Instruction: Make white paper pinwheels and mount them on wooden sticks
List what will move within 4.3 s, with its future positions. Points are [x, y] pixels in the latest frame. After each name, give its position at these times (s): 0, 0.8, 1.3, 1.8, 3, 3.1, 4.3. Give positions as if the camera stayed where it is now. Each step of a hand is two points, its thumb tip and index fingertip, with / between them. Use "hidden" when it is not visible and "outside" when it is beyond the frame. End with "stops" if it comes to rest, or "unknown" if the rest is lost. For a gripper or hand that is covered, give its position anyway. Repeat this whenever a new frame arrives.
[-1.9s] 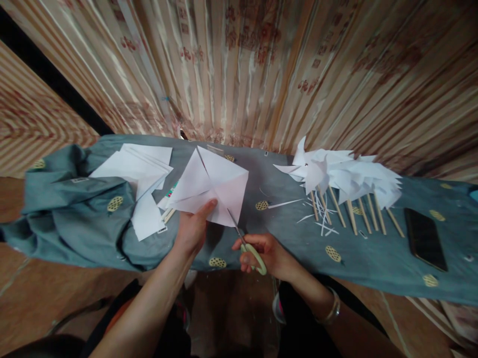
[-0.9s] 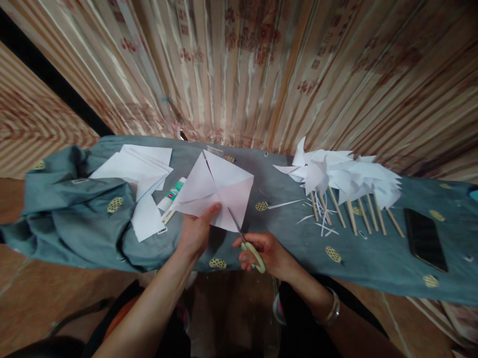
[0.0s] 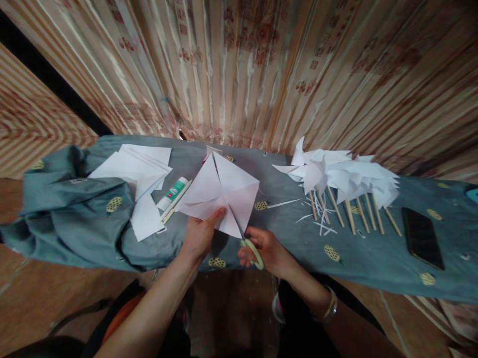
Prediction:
white paper square with diagonal slits: [222, 194] [222, 194] [221, 195] [225, 198] [225, 206] [236, 223] [203, 191]
scissors with light green handles: [244, 240] [245, 238] [244, 239] [245, 238] [296, 202] [285, 204] [251, 227]
left hand: [227, 207]/[217, 193] [227, 207]/[218, 195] [227, 208]/[218, 195] [230, 210]/[223, 199] [224, 219]/[216, 202] [234, 232]/[227, 214] [217, 204]/[206, 191]
right hand: [232, 256]/[244, 249] [233, 252]/[242, 246] [234, 255]/[241, 249] [233, 251]/[236, 247] [284, 211]/[280, 203] [273, 218]/[274, 205] [245, 233]/[238, 231]

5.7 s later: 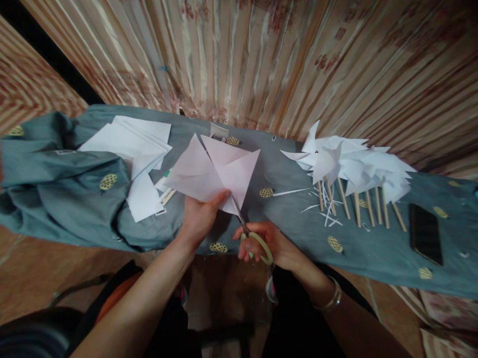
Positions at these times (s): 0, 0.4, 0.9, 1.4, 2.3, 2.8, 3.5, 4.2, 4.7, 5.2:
white paper square with diagonal slits: [217, 175] [216, 175] [213, 174] [209, 176] [218, 178] [222, 182] [226, 187] [227, 187] [228, 186] [231, 187]
left hand: [230, 189]/[218, 175] [229, 187]/[220, 177] [228, 188]/[217, 178] [218, 182]/[204, 169] [224, 189]/[211, 176] [227, 193]/[215, 181] [231, 198]/[221, 187] [233, 197]/[223, 188] [233, 196]/[222, 187] [237, 197]/[227, 188]
right hand: [238, 241]/[237, 246] [235, 245]/[237, 245] [233, 249]/[236, 241] [236, 247]/[237, 240] [233, 246]/[236, 237] [232, 245]/[243, 240] [233, 243]/[240, 235] [233, 240]/[239, 233] [234, 239]/[240, 236] [237, 245]/[242, 237]

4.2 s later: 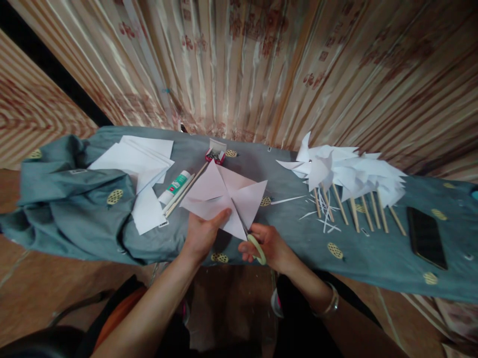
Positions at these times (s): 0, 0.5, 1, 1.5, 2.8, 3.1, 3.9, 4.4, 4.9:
white paper square with diagonal slits: [226, 198] [227, 197] [230, 197] [235, 193] [250, 216] stops
scissors with light green handles: [249, 236] [249, 236] [253, 240] [305, 220] [308, 208] stops
green and white glue stick: [177, 185] [177, 185] [177, 185] [177, 185] [178, 181] [236, 186] [289, 205] [289, 197] [272, 202]
white glue stick cap: [165, 198] [165, 198] [165, 198] [165, 198] hidden hidden [219, 201] [216, 199] [213, 198]
left hand: [232, 208]/[222, 199] [232, 206]/[222, 198] [236, 207]/[227, 199] [240, 205]/[228, 194] [174, 189]/[171, 181] [229, 197]/[224, 186] [228, 204]/[228, 196] [229, 208]/[237, 189] [257, 251]/[258, 224]
right hand: [233, 249]/[239, 242] [234, 249]/[241, 245] [237, 254]/[242, 246] [293, 229]/[300, 213] [296, 218]/[289, 212] [283, 217]/[277, 209] [293, 193]/[285, 202] [287, 196]/[283, 199] [265, 205]/[267, 204]

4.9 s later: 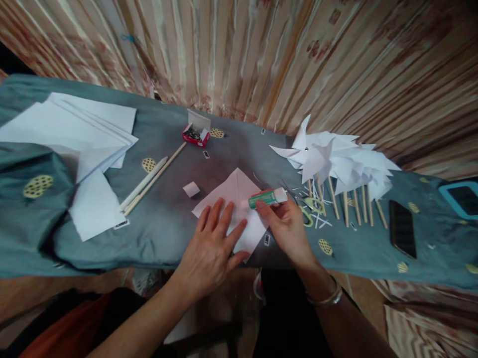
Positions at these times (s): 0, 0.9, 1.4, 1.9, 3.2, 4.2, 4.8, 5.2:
green and white glue stick: [266, 199] [256, 198] [253, 198] [249, 198] [245, 210] [255, 208] [252, 203] [249, 200]
right hand: [256, 201]/[259, 199] [247, 204]/[251, 198] [245, 205]/[250, 198] [242, 206]/[246, 200] [242, 217]/[237, 206] [249, 215]/[248, 204] [247, 210]/[246, 200] [243, 209]/[243, 197]

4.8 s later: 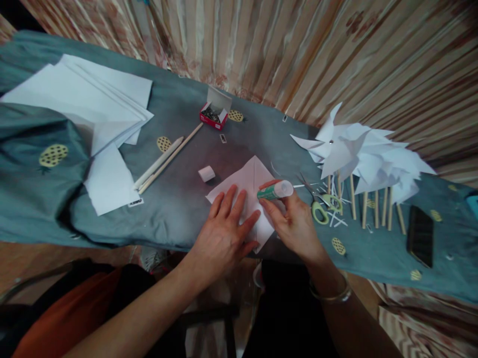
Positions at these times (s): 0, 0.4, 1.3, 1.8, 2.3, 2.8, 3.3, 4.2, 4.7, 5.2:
green and white glue stick: [273, 192] [270, 189] [264, 195] [268, 197] [272, 195] [270, 190] [296, 179] [283, 182] [258, 198] [256, 202]
white glue stick cap: [207, 174] [207, 174] [207, 174] [207, 174] [207, 174] [207, 174] [207, 174] [205, 171] [221, 188] [222, 195]
left hand: [253, 243]/[260, 213] [253, 243]/[259, 212] [254, 242]/[258, 212] [254, 243]/[259, 213] [253, 243]/[259, 213] [253, 240]/[259, 212] [252, 241]/[260, 211] [207, 175]/[204, 166] [231, 201]/[224, 177] [230, 207]/[226, 185]
right hand: [264, 200]/[263, 189] [260, 199]/[260, 186] [255, 203]/[256, 192] [259, 206]/[258, 195] [264, 205]/[262, 193] [261, 200]/[262, 189] [299, 176]/[294, 174] [299, 188]/[296, 183] [272, 202]/[268, 191] [264, 208]/[266, 195]

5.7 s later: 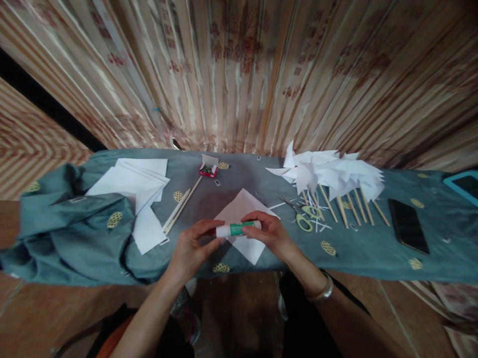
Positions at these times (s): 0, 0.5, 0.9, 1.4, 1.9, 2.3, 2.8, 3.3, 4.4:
green and white glue stick: [240, 230] [206, 206] stops
white glue stick cap: [222, 232] [192, 215] stops
left hand: [226, 237]/[225, 226] [201, 215]/[198, 208] [217, 233]/[219, 220] [241, 251]/[245, 247] [241, 241]/[244, 238] [240, 239]/[245, 232] [240, 237]/[245, 236] [240, 236]/[244, 235] [245, 241]/[249, 237]
right hand: [243, 229]/[242, 223] [246, 220]/[246, 207] [267, 233]/[259, 224] [265, 252]/[250, 237] [252, 237]/[252, 239] [249, 232]/[248, 234] [250, 230]/[248, 232] [255, 229]/[246, 228] [250, 230]/[238, 227]

